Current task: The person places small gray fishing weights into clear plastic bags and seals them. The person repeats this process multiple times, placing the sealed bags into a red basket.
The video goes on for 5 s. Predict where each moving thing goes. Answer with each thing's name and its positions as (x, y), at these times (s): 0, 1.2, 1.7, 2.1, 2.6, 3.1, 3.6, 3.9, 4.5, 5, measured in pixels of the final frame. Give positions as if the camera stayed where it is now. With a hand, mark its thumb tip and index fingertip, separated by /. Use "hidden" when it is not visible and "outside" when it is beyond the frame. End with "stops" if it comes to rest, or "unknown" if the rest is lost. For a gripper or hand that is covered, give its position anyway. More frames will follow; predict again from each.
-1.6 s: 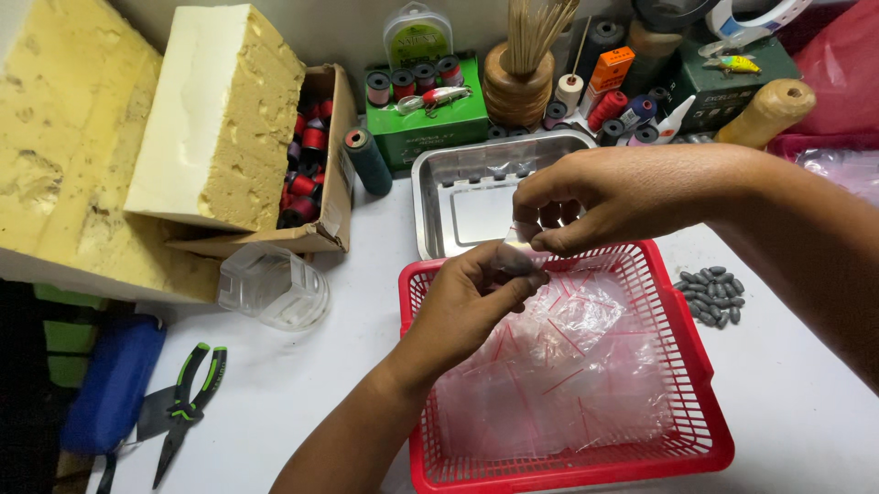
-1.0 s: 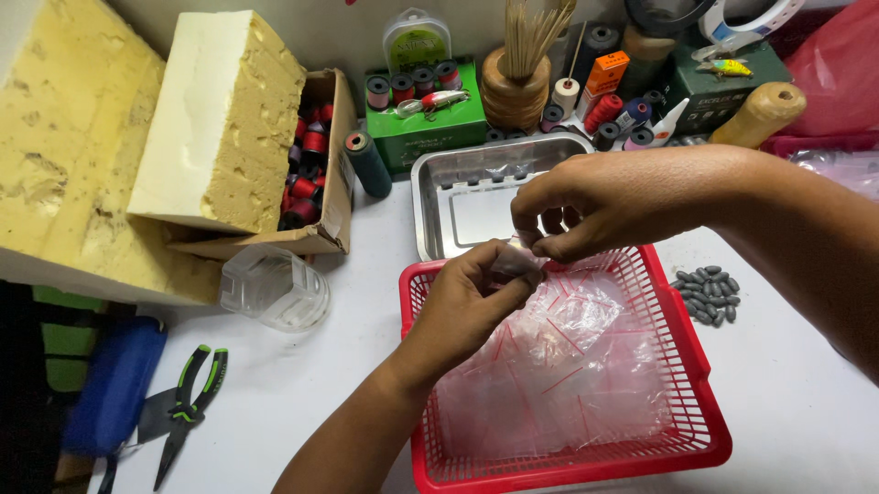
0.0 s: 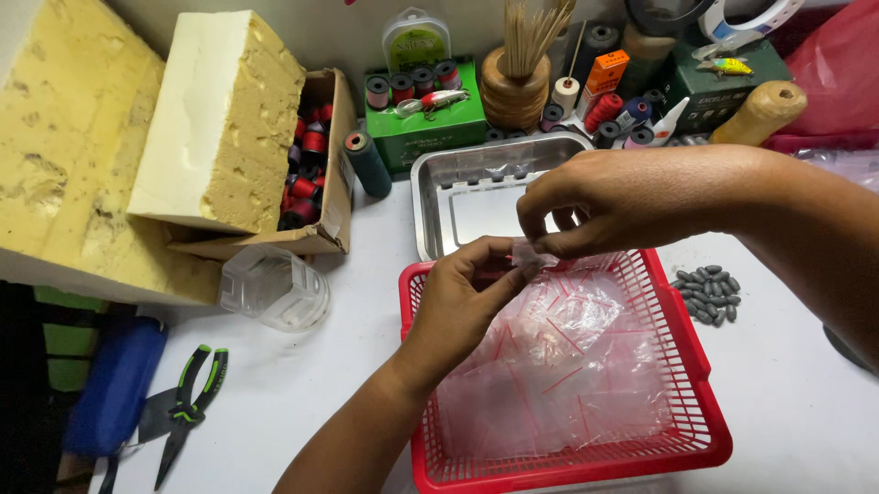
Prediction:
small clear zip bag with gray weights: (529, 255) (549, 157) (549, 158) (546, 165) stops
red plastic basket: (563, 368) (563, 368) (563, 368) (563, 368) (562, 362) (554, 358) (556, 360) (557, 363) (567, 384) (572, 390)
left hand: (536, 269)/(535, 250) (564, 329)/(557, 315) (562, 330)/(556, 316) (560, 326)/(554, 315) (553, 314)/(555, 303) (484, 221)/(489, 233) (478, 214)/(484, 231) (485, 228)/(491, 247) (502, 249)/(509, 260) (476, 274)/(474, 274)
right hand: (545, 247)/(549, 258) (542, 164)/(550, 154) (547, 152)/(548, 142) (556, 158)/(561, 125) (596, 249)/(589, 222) (588, 249)/(592, 218) (589, 251)/(595, 217) (587, 269)/(594, 218) (621, 266)/(614, 228) (611, 328)/(604, 320)

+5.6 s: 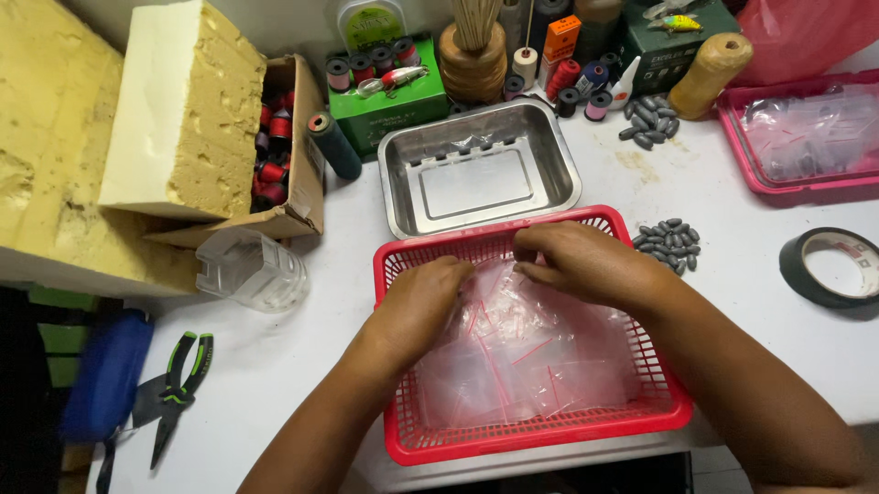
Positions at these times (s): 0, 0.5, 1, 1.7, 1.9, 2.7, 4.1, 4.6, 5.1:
small clear zip bag with red seal: hidden (486, 281) (486, 266) (485, 250) (486, 251) (495, 260) stops
left hand: (457, 305)/(471, 286) (469, 301)/(477, 280) (480, 264)/(483, 258) (476, 255)/(477, 252) (472, 255)/(474, 255) (483, 288)/(484, 247) (481, 259)/(490, 254) (491, 267)/(492, 251) (479, 259)/(484, 264)
right hand: (526, 272)/(521, 261) (508, 289)/(506, 286) (500, 271)/(496, 276) (502, 255)/(494, 250) (501, 257)/(495, 254) (517, 264)/(498, 257) (503, 261)/(493, 263) (500, 265)/(492, 262) (498, 273)/(492, 269)

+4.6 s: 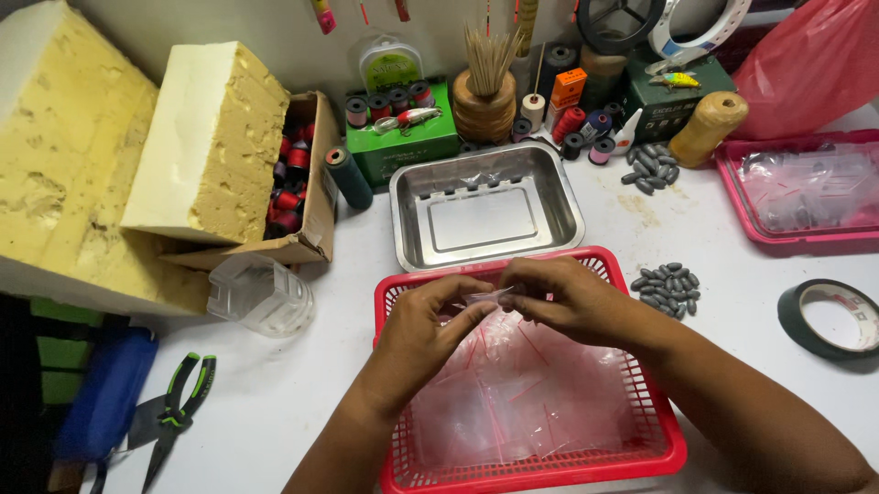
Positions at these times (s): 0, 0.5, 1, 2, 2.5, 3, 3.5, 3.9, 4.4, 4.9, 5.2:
small clear zip bag with red seal: (489, 296) (494, 298) (489, 300) (483, 286) (478, 286) (499, 282) (498, 281) (495, 285) (495, 293) (496, 283) (498, 280)
left hand: (497, 305)/(498, 289) (485, 296)/(490, 301) (489, 303)/(486, 302) (457, 278)/(464, 276) (459, 277)/(460, 264) (489, 304)/(483, 297) (488, 304)/(482, 306) (476, 297)/(475, 295) (471, 282)/(478, 292) (474, 284)/(477, 287) (483, 294)/(481, 284)
right hand: (504, 302)/(497, 298) (503, 309)/(497, 305) (500, 308)/(497, 305) (509, 308)/(512, 260) (499, 301)/(489, 300) (505, 295)/(478, 285) (510, 291)/(493, 310) (510, 296)/(477, 297) (506, 304)/(470, 308) (512, 298)/(477, 290) (510, 296)/(479, 288)

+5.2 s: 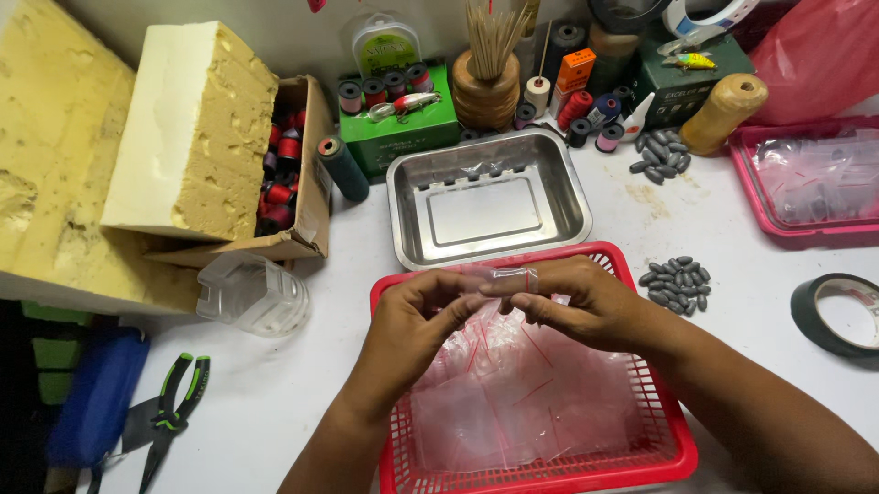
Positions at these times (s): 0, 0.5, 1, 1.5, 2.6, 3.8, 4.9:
left hand: (489, 298)/(487, 285) (493, 306)/(451, 242) (501, 318)/(519, 261) (529, 325)/(522, 264) (515, 300)/(528, 260) (523, 295)/(516, 258) (513, 294)/(509, 262)
right hand: (518, 299)/(485, 290) (516, 294)/(493, 280) (517, 301)/(522, 313) (508, 324)/(493, 311) (509, 319)/(496, 314) (602, 251)/(559, 245) (691, 240)/(692, 244)

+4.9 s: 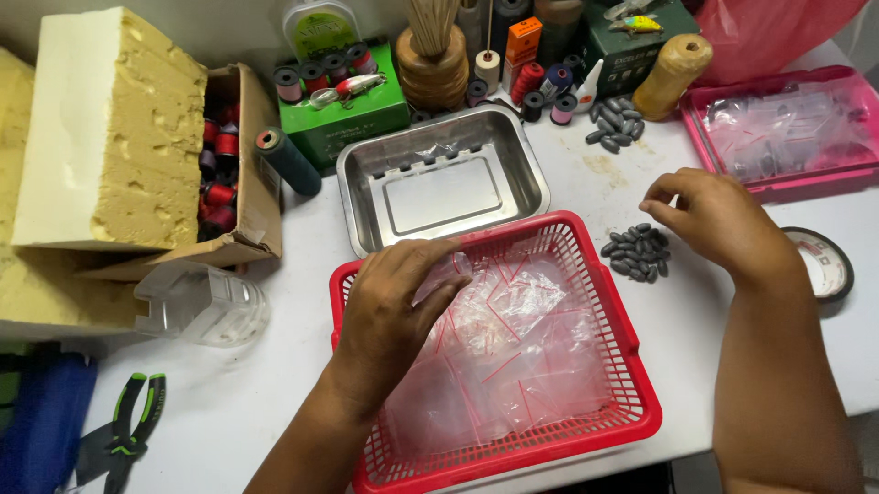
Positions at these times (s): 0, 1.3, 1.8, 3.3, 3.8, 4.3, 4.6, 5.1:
small clear zip bag with red seal: (445, 273) (443, 275) (443, 276) (421, 209) (402, 193) (406, 201) stops
small gray oval fishing weights: hidden hidden (635, 230) (457, 191) (437, 191) (430, 196) (428, 196) (416, 201)
left hand: (466, 279)/(458, 247) (466, 281)/(458, 247) (468, 282)/(456, 247) (433, 225)/(425, 185) (419, 206)/(405, 163) (421, 212)/(407, 170) (422, 214)/(411, 175) (424, 211)/(409, 180)
right hand: (646, 207)/(647, 210) (636, 238)/(625, 233) (630, 238)/(634, 233) (463, 205)/(456, 187) (446, 197)/(439, 187) (439, 201)/(433, 195) (436, 201)/(432, 197) (432, 198)/(424, 205)

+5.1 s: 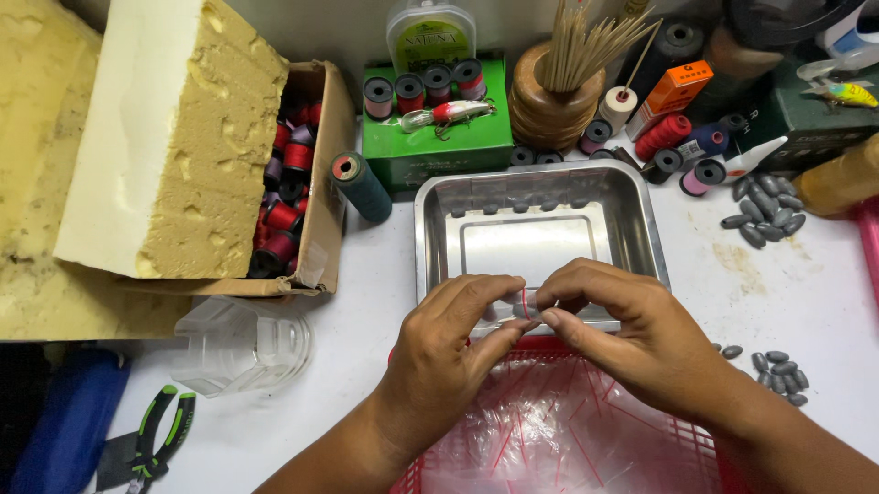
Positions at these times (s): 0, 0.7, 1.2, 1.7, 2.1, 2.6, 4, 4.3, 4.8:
small clear zip bag with red seal: (511, 307) (511, 312) (512, 316) (511, 322) (515, 325) (521, 328) stops
small gray oval fishing weights: (523, 310) (509, 321) (498, 327) (494, 338) (499, 338) (507, 341) stops
left hand: (531, 324)/(521, 286) (529, 331)/(526, 287) (533, 337)/(531, 307) (536, 343)/(528, 322) (542, 340)/(527, 326) (546, 340)/(536, 332) stops
right hand: (547, 316)/(531, 315) (546, 321)/(531, 319) (543, 323)/(531, 320) (541, 335)/(541, 335) (546, 340)/(545, 337) (549, 353)/(546, 338) (541, 353)/(543, 342) (543, 355)/(545, 348) (542, 359)/(544, 352)

